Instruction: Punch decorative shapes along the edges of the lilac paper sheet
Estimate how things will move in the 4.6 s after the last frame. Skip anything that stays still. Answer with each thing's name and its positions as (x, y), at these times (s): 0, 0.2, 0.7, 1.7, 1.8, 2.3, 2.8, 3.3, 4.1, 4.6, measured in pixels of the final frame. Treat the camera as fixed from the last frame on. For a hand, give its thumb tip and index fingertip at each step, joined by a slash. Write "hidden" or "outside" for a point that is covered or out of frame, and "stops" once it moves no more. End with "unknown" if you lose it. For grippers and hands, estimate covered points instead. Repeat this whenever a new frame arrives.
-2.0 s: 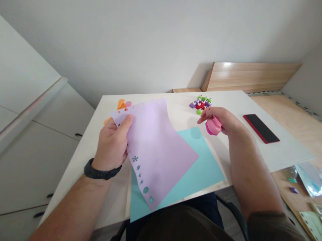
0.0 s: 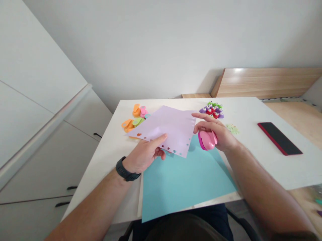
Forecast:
lilac paper sheet: (166, 129) (158, 127) (156, 128) (153, 126) (153, 126) (153, 126) (153, 126) (151, 126) (150, 127) (148, 127)
large pink craft punch: (207, 139) (204, 131) (197, 135) (186, 139) (187, 138) (186, 139) (185, 138) (186, 138) (187, 138) (191, 133)
left hand: (169, 136)/(169, 134) (167, 133)/(167, 129) (167, 133)/(168, 129) (164, 130)/(165, 131) (164, 130)/(165, 130) (163, 131)/(164, 129) (163, 130)/(164, 128) stops
right hand: (202, 123)/(193, 116) (205, 113)/(195, 120) (198, 118)/(191, 131) (191, 132)/(184, 137) (188, 138)/(183, 138) (188, 144)/(183, 137) (187, 143)/(182, 136) (188, 141)/(183, 137) (188, 141)/(183, 135) (194, 132)/(188, 132)

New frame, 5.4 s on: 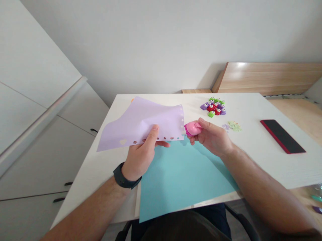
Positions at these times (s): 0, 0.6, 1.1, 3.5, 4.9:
lilac paper sheet: (144, 123) (143, 123) (143, 123) (168, 130) (165, 117)
large pink craft punch: (193, 129) (195, 126) (191, 129) (225, 111) hidden
left hand: (160, 127)/(160, 125) (159, 127)/(159, 124) (160, 128)/(161, 127) (178, 141)/(177, 139) (152, 122)/(152, 114)
right hand: (199, 119)/(191, 131) (200, 115)/(190, 128) (193, 119)/(187, 131) (229, 102)/(222, 112) unknown

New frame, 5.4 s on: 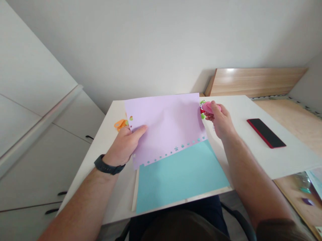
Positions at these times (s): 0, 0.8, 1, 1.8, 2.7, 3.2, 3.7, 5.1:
lilac paper sheet: (165, 127) (169, 130) (172, 132) (176, 164) (180, 163) (180, 164) (182, 166) (185, 180)
large pink craft punch: (208, 107) (207, 108) (208, 108) (200, 112) (216, 112) (221, 112) hidden (221, 114)
left hand: (149, 126)/(150, 121) (151, 127)/(153, 121) (153, 127)/(154, 122) (159, 148)/(161, 145) (162, 151)/(168, 147) (163, 152)/(169, 146) (162, 153)/(167, 149) (161, 140)/(160, 142)
right hand: (213, 101)/(209, 106) (213, 101)/(207, 107) (214, 102)/(207, 107) (205, 107)/(199, 111) unknown

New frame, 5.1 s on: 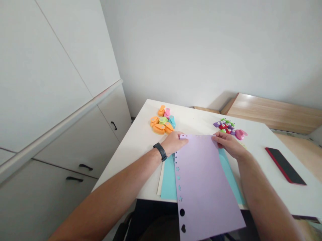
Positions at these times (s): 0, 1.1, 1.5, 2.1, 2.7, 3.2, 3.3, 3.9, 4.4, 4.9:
lilac paper sheet: (204, 182) (204, 187) (204, 189) (205, 185) (207, 178) (207, 178) (206, 178) (203, 177) (199, 176) (199, 179)
orange craft punch: (159, 129) (157, 128) (171, 114) (215, 128) (218, 129) (218, 131) stops
right hand: (213, 138)/(214, 140) (159, 128)/(161, 127) (173, 116)/(175, 113) (219, 128)/(222, 129) (225, 127)/(224, 127) (223, 129)/(220, 127) (223, 129)/(220, 127) (226, 126)/(222, 128) (228, 125)/(222, 128) (225, 127)/(221, 128)

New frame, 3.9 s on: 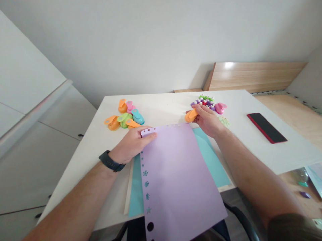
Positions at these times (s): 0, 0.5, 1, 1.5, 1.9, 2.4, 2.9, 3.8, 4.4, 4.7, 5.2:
lilac paper sheet: (177, 176) (173, 176) (174, 178) (174, 182) (182, 182) (171, 185) (171, 182) (170, 179) stops
orange craft punch: (191, 115) (191, 115) (190, 116) (189, 117) (190, 116) (188, 117) (188, 118) (190, 120) (190, 126) (188, 129) (189, 130)
left hand: (159, 134)/(160, 133) (157, 133)/(157, 133) (158, 136)/(160, 135) (160, 141)/(165, 139) (161, 137)/(164, 136) (162, 140)/(165, 139) (162, 135)/(163, 136) (159, 132)/(158, 135) stops
right hand: (196, 106)/(194, 109) (197, 104)/(194, 108) (195, 106)/(192, 109) (195, 106)/(192, 108) (198, 104)/(193, 108) (195, 107)/(190, 108) (194, 108)/(190, 110) (197, 108)/(190, 111) (188, 114)/(184, 117) (184, 118)/(182, 121) (185, 123)/(183, 124)

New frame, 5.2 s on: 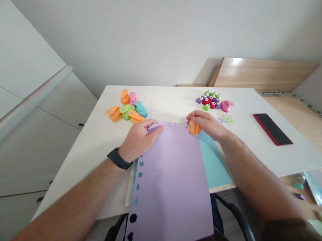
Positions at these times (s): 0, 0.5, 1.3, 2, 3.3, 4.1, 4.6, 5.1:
orange craft punch: (195, 127) (193, 128) (192, 128) (193, 128) (193, 128) (194, 128) (197, 124) (202, 119)
right hand: (190, 119)/(189, 120) (189, 118)/(186, 121) (192, 115)/(188, 121) (194, 113)/(190, 119) (194, 111)/(191, 119) (194, 109)/(193, 117) (196, 110)/(196, 116) (206, 104)/(201, 109)

